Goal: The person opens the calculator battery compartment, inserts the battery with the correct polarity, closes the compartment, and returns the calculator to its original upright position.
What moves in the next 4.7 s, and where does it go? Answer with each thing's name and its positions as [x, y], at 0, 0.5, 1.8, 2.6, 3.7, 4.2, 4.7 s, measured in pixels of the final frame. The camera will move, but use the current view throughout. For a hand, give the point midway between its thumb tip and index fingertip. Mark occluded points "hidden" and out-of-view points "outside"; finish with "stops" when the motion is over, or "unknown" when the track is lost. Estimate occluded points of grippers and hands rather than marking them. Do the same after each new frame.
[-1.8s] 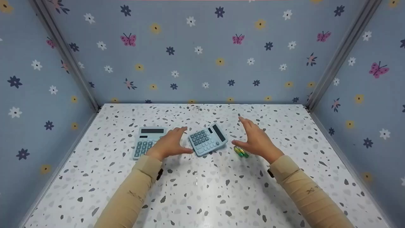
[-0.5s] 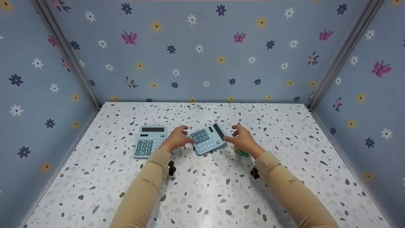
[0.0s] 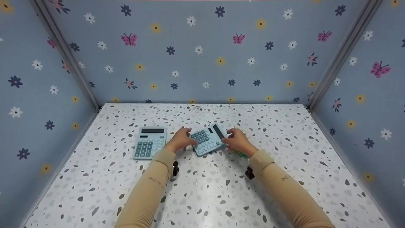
light blue calculator: [208, 140] [209, 140] [213, 135] [217, 136] [220, 140] [222, 142] [221, 144]
left hand: [190, 133] [192, 133] [193, 129] [195, 129] [207, 140] [207, 144] [211, 145]
right hand: [220, 133] [218, 135] [224, 128] [230, 127] [233, 131] [233, 133] [232, 136]

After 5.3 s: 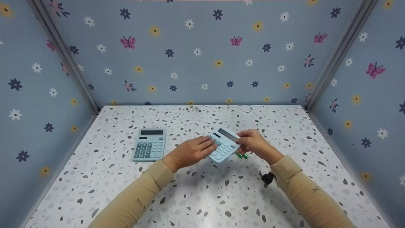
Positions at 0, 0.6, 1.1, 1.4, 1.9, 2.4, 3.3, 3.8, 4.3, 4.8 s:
small light blue battery cover: hidden hidden hidden hidden hidden [232, 138] [231, 145] stops
left hand: [209, 145] [208, 144] [207, 143] [208, 142] [207, 137] [208, 136] [209, 138] [210, 142] [209, 140] [208, 139]
right hand: [230, 137] [228, 135] [230, 123] [232, 120] [232, 121] [232, 124] [230, 135] [230, 137] [233, 132] [226, 134]

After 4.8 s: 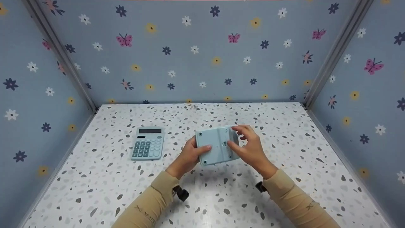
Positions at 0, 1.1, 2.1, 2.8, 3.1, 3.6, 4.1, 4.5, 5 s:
light blue calculator: [218, 146] [217, 145] [214, 145] [213, 145] [213, 145] [213, 145] [211, 144] stops
small light blue battery cover: [228, 142] [227, 141] [226, 139] [225, 141] [225, 140] [232, 134] [238, 128] [241, 126] [248, 125]
left hand: [206, 137] [206, 136] [205, 137] [202, 136] [202, 136] [202, 136] [200, 135] stops
right hand: [224, 132] [221, 132] [220, 135] [217, 139] [219, 138] [226, 130] [231, 124] [235, 122] [243, 122]

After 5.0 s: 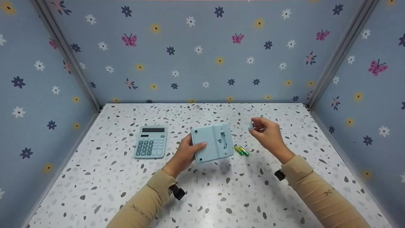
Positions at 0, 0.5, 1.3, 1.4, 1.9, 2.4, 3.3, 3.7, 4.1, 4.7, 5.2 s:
small light blue battery cover: [251, 125] [259, 126] [267, 129] [267, 130] [273, 133] [276, 140] [274, 145] stops
right hand: [246, 122] [253, 123] [262, 125] [263, 126] [268, 130] [270, 137] [270, 142] [270, 141] [270, 137] [259, 136] [249, 138]

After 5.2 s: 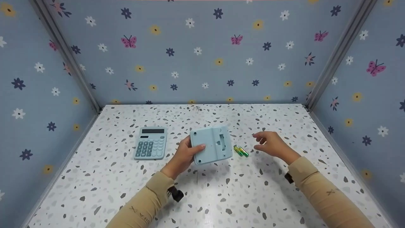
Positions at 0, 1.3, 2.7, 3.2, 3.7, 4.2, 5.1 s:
green and gold battery: [244, 152] [243, 151] [242, 147] [243, 140] [242, 137] stops
right hand: [248, 139] [239, 149] [238, 145] [236, 139] [237, 136] stops

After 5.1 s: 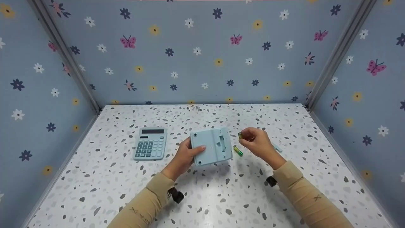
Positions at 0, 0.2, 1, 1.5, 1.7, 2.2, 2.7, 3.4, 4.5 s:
green and gold battery: [240, 136] [239, 136] [230, 139] [226, 142] [225, 144] [225, 147] stops
right hand: [235, 135] [233, 134] [225, 135] [222, 136] [221, 138] [221, 140] [223, 139] [223, 140] [223, 136]

